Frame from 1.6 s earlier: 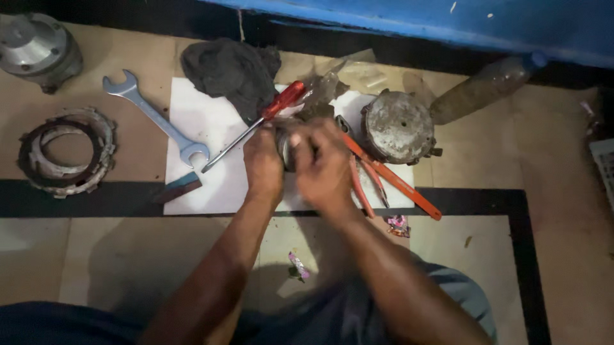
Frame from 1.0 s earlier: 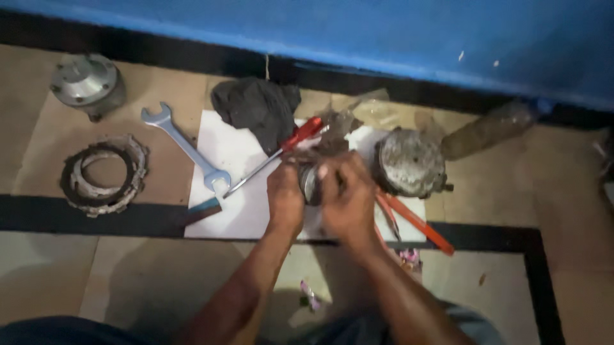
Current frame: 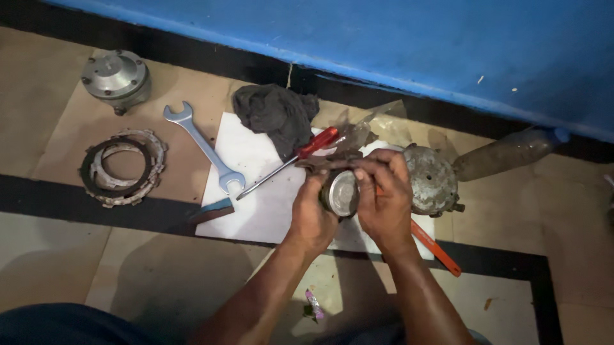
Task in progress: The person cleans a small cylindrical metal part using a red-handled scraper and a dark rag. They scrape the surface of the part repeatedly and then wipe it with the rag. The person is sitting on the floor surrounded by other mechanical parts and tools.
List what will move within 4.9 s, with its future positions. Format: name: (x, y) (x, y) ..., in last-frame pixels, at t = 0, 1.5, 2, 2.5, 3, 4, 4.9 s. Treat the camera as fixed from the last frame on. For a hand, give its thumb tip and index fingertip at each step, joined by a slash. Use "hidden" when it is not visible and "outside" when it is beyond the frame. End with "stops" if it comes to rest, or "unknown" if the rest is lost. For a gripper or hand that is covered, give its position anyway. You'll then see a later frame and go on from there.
small cylindrical metal piston: (342, 193) hidden (325, 192) (323, 190) (334, 190) (329, 188) (319, 183)
small dark abrasive piece: (368, 178) hidden hidden hidden hidden hidden (315, 200)
left hand: (319, 171)/(341, 160) (312, 173)/(329, 167) (309, 170)/(325, 164) (303, 171)/(323, 162) (305, 164)/(335, 164) (315, 168)/(332, 167) (301, 164)/(323, 165)
right hand: (354, 172)/(352, 165) (330, 180)/(328, 176) (339, 176)/(340, 171) (338, 180)/(341, 174) (352, 175)/(351, 167) (330, 182)/(329, 174) (322, 192)/(320, 187)

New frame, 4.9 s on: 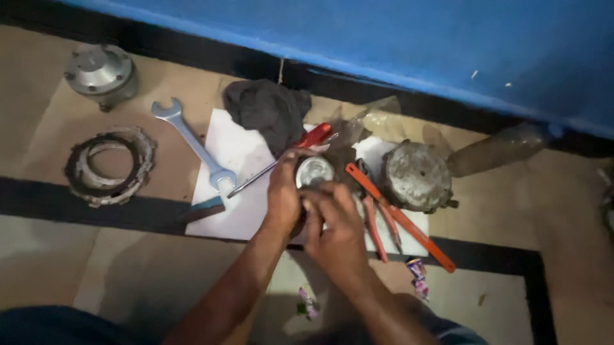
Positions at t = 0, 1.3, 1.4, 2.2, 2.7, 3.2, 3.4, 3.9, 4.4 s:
small cylindrical metal piston: (314, 175) (314, 181) (313, 179) (320, 185) (314, 180) (323, 195) (321, 193) (310, 183) (311, 186)
small dark abrasive piece: (309, 193) hidden hidden (385, 171) (331, 181) (349, 174) (378, 177) (327, 195) (320, 194)
left hand: (295, 156)/(318, 157) (298, 156)/(318, 156) (299, 155)/(319, 159) (301, 156)/(329, 162) (301, 158)/(312, 153) (317, 215)/(314, 169) (327, 223)/(314, 169) (315, 204)/(302, 168) (310, 195)/(304, 167)
right hand: (316, 184)/(314, 179) (318, 186)/(317, 178) (317, 182)/(318, 172) (375, 154)/(372, 155) (312, 185)/(322, 177) (334, 167)/(340, 165) (364, 173)/(362, 166) (319, 197)/(321, 188) (316, 189)/(315, 183)

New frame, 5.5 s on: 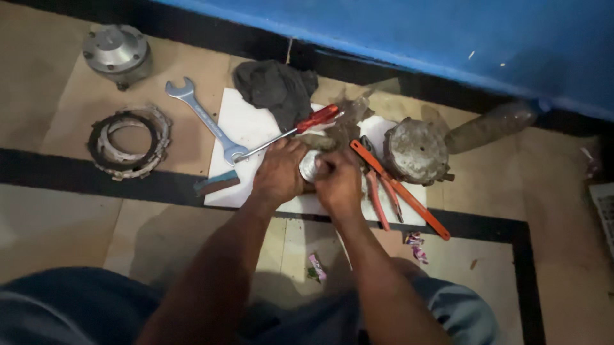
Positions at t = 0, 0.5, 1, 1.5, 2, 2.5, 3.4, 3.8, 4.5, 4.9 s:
small dark abrasive piece: (324, 166) (327, 177) (322, 169) (320, 160) (324, 176) (324, 159) (332, 181) (328, 157) (326, 157) (317, 156)
left hand: (303, 166)/(309, 149) (310, 177)/(307, 147) (308, 170)/(313, 143) (311, 175)/(310, 149) (316, 178)/(309, 146) (316, 183)/(311, 144) (317, 181)/(314, 145) (317, 187)/(314, 147) (314, 181)/(312, 145) (314, 178)/(310, 142)
right hand: (321, 173)/(324, 169) (317, 169)/(317, 165) (317, 166)/(318, 160) (317, 171)/(318, 167) (319, 165)/(317, 160) (318, 166)/(321, 162) (325, 168)/(324, 162) (322, 158)/(320, 151) (320, 158)/(318, 149) (316, 164)/(316, 147)

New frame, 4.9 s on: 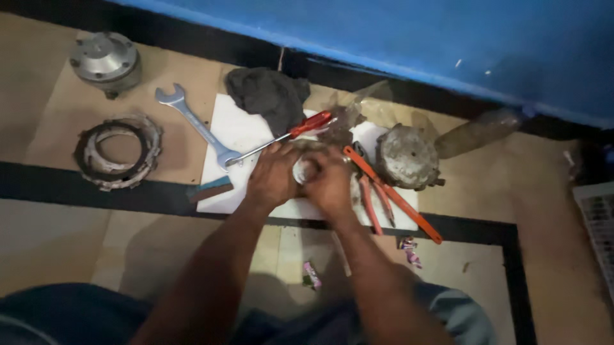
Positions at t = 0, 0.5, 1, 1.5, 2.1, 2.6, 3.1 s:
left hand: (310, 188)/(305, 153) (303, 179)/(303, 155) (307, 187)/(305, 158) (307, 176)/(308, 152) (310, 196)/(305, 157) (306, 177)/(306, 151) (307, 174)/(307, 147)
right hand: (312, 174)/(311, 157) (304, 179)/(307, 160) (318, 178)/(311, 167) (317, 174)/(310, 166) (311, 170)/(306, 158) (310, 177)/(307, 160) (308, 175)/(304, 169)

